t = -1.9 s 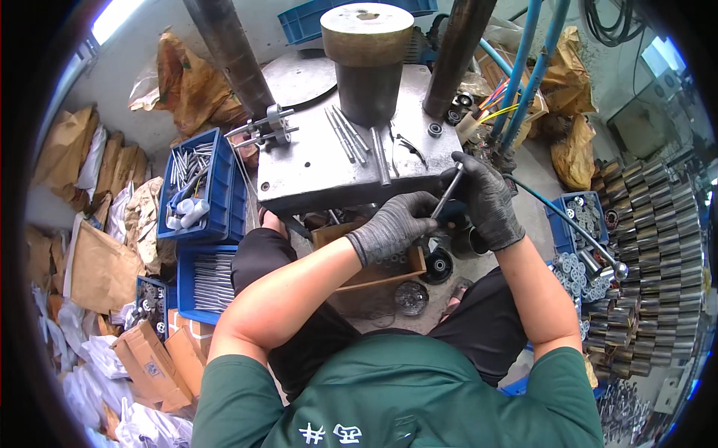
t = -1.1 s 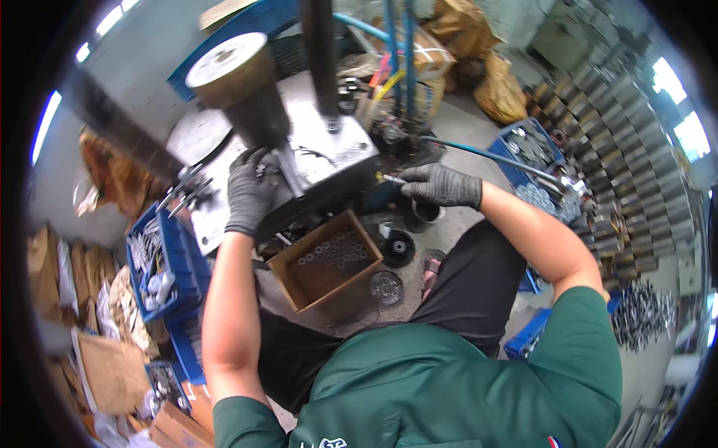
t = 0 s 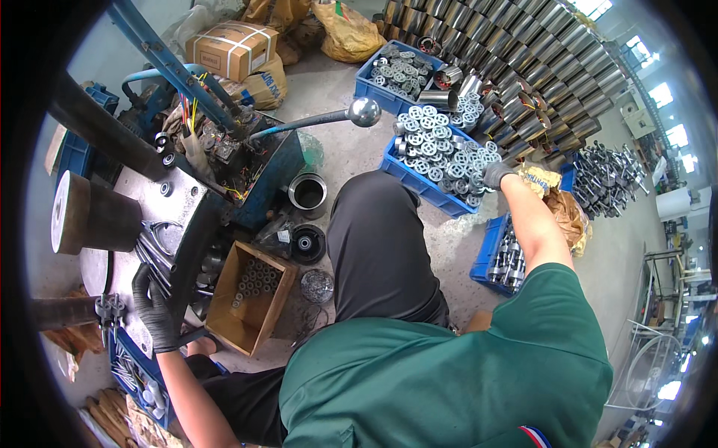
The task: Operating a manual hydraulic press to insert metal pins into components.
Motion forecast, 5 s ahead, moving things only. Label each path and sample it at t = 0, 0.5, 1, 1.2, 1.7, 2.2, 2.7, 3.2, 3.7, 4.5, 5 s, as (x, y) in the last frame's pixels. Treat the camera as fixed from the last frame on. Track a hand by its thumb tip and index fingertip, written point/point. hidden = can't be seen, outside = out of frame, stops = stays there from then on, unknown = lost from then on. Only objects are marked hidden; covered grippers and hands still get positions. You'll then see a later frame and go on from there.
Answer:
steel shaft with collar: hidden hidden hidden hidden hidden hidden hidden (473, 170) (240, 280) (212, 256) (206, 251)
round metal rotor core: hidden hidden hidden hidden hidden hidden hidden hidden (210, 265) (63, 198) (58, 195)
dark steel pressing sleeve: (158, 246) (158, 246) (158, 246) (158, 246) (158, 246) (158, 246) (158, 246) (158, 246) (158, 246) (171, 231) (173, 228)
left hand: (151, 283)/(147, 268) (131, 275)/(126, 269) (130, 279)/(126, 273) (131, 277)/(127, 271) (143, 259)/(139, 253) (134, 273)/(129, 267) (129, 282)/(124, 277) (126, 286)/(121, 281) (237, 286)/(231, 266) (240, 263)/(238, 258) (208, 252)/(216, 245)
right hand: (487, 178)/(486, 177) (475, 181)/(479, 178) (478, 185)/(484, 176) (480, 184)/(488, 176) (489, 181)/(488, 170) (468, 172)/(474, 152) (469, 177)/(483, 184) (480, 137)/(463, 142) (236, 288)/(207, 235) (74, 194)/(70, 167) (62, 195)/(61, 169)

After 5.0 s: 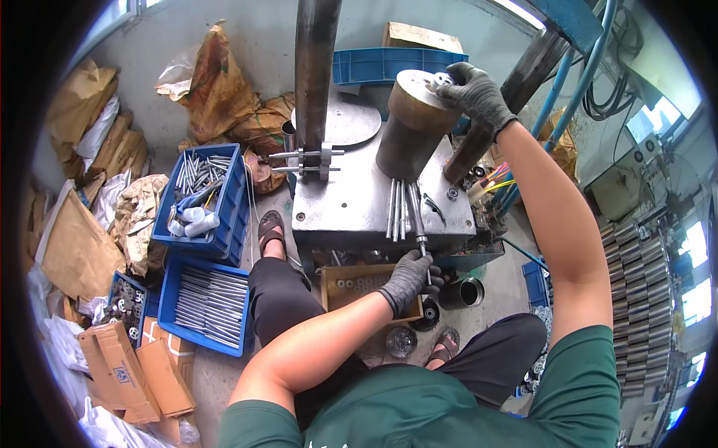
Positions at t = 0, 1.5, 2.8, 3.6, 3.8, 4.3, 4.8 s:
steel shaft with collar: (424, 251) (416, 61) (430, 55) (422, 52) (417, 56) hidden hidden
dark steel pressing sleeve: (415, 208) (338, 7) outside (415, 4) (410, 10) (416, 23) (419, 25)
blue press lever with ball knob: (527, 254) (549, 232) (524, 279) (525, 283) (527, 280) (553, 236) (528, 281)
left hand: (431, 255)/(432, 256) (419, 49)/(405, 34) (440, 51)/(436, 37) (431, 54)/(425, 42) (430, 54)/(420, 41) (438, 57)/(433, 54) (441, 58)/(432, 55)
right hand: (437, 85)/(446, 72) (611, 197)/(613, 193) (542, 331)/(543, 328) (537, 333)/(542, 335) (541, 329)/(545, 326) (597, 202)/(603, 177) (543, 335)/(543, 332)

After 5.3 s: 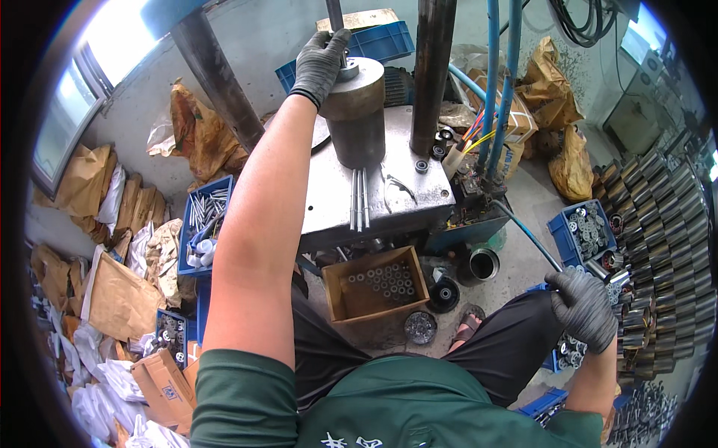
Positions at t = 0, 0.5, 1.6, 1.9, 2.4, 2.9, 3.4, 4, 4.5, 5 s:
steel shaft with collar: hidden hidden hidden hidden hidden hidden (391, 256) (399, 261) (405, 255) (378, 247)
round metal rotor core: (349, 69) (349, 69) (349, 69) (349, 69) (347, 69) (410, 85) (394, 259) (408, 292) (411, 283) (394, 258)
dark steel pressing sleeve: (335, 16) (335, 19) (335, 19) (333, 19) (328, 8) (350, 96) (375, 197) stops
blue press lever with ball knob: (532, 237) (530, 243) (532, 238) (530, 234) (533, 165) (539, 171) (546, 228) stops
left hand: (346, 35)/(342, 42) (339, 32)/(341, 39) (340, 38)/(344, 47) (339, 38)/(342, 43) (343, 38)/(343, 39) (387, 101)/(380, 82) (382, 217)/(394, 230) (402, 249)/(411, 261) (414, 251)/(421, 247) (371, 218)/(372, 216)
right hand: (558, 293)/(555, 280) (552, 303)/(549, 294) (557, 297)/(552, 282) (559, 287)/(554, 274) (548, 76)/(556, 81) (554, 89)/(566, 101) (529, 267)/(536, 253) (427, 274)/(418, 276) (422, 273)/(409, 261) (428, 254)/(421, 238)

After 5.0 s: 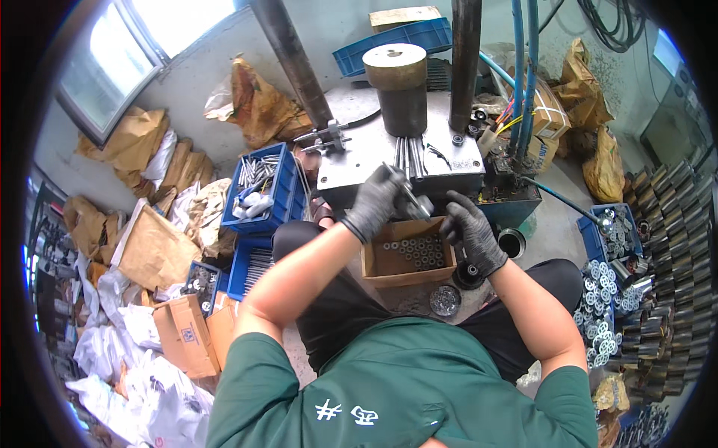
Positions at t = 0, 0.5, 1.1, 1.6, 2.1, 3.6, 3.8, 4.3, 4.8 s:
steel shaft with collar: (406, 193) (328, 157) (325, 157) (318, 160) stops
round metal rotor core: (420, 207) (344, 155) (336, 156) stops
left hand: (402, 175)/(404, 174) (315, 156)/(317, 158) (345, 166)/(327, 153) (389, 183)/(388, 163) (382, 185)/(389, 167) (391, 177)/(392, 171) stops
right hand: (450, 208)/(446, 198) (481, 215)/(480, 203) (472, 228)/(472, 218) (458, 246)/(455, 244) (411, 268)/(407, 261) (407, 258)/(402, 256) (401, 261)/(398, 258) (396, 274)/(398, 269) (397, 258)/(398, 254)

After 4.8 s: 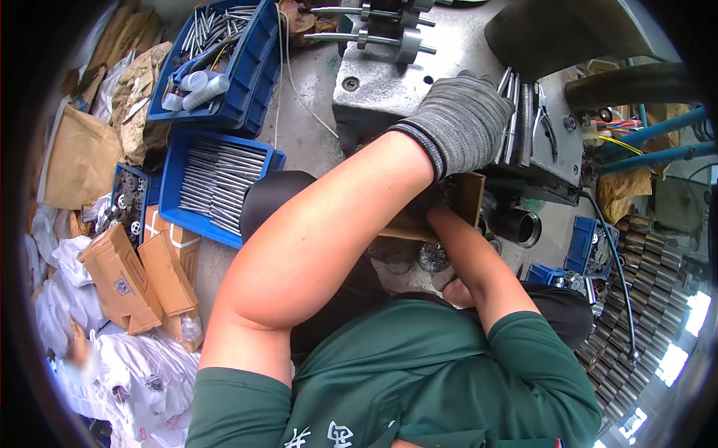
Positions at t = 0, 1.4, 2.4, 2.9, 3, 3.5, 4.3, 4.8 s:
plain steel shaft: (504, 82) (558, 117) (544, 208) (551, 223) (554, 220) (551, 213) (578, 294) hidden
left hand: (484, 132)/(485, 119) (560, 167)/(548, 101) (527, 239)/(538, 216) (535, 248)/(540, 231) (534, 248)/(540, 229) (531, 236)/(539, 215) (476, 238)/(484, 226) (433, 223)/(437, 213)
right hand: (401, 190)/(400, 180) (570, 174)/(567, 158) (590, 173)/(577, 155) (587, 200)/(576, 178) (595, 198)/(581, 178) (582, 190)/(565, 175) (576, 299)/(574, 295) (540, 353)/(541, 350)

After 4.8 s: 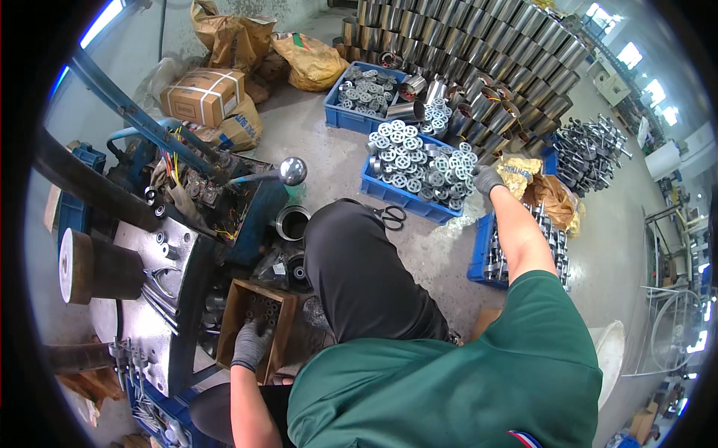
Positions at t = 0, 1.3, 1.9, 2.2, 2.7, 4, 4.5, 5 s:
plain steel shaft: hidden hidden hidden (262, 300) (240, 286) (216, 292) (216, 290) (220, 309)
small metal collar ring: hidden hidden hidden hidden (236, 283) (198, 285) (198, 284) (206, 302)
round metal rotor core: hidden (467, 164) (374, 181) (277, 205) (184, 295) (63, 254) (63, 271) (63, 271)
left hand: (268, 329)/(265, 320) (274, 340)/(268, 337) (278, 325)/(271, 319) (269, 307)/(266, 296) (256, 298)/(250, 281) (212, 289)/(214, 279) (217, 288)/(210, 278) (226, 310)/(197, 298)
right hand: (475, 176)/(473, 173) (464, 167)/(478, 159) (408, 173)/(407, 166) (294, 216)/(274, 197) (192, 302)/(189, 283) (65, 256)/(64, 231) (84, 260)/(77, 237) (290, 199)/(285, 170)

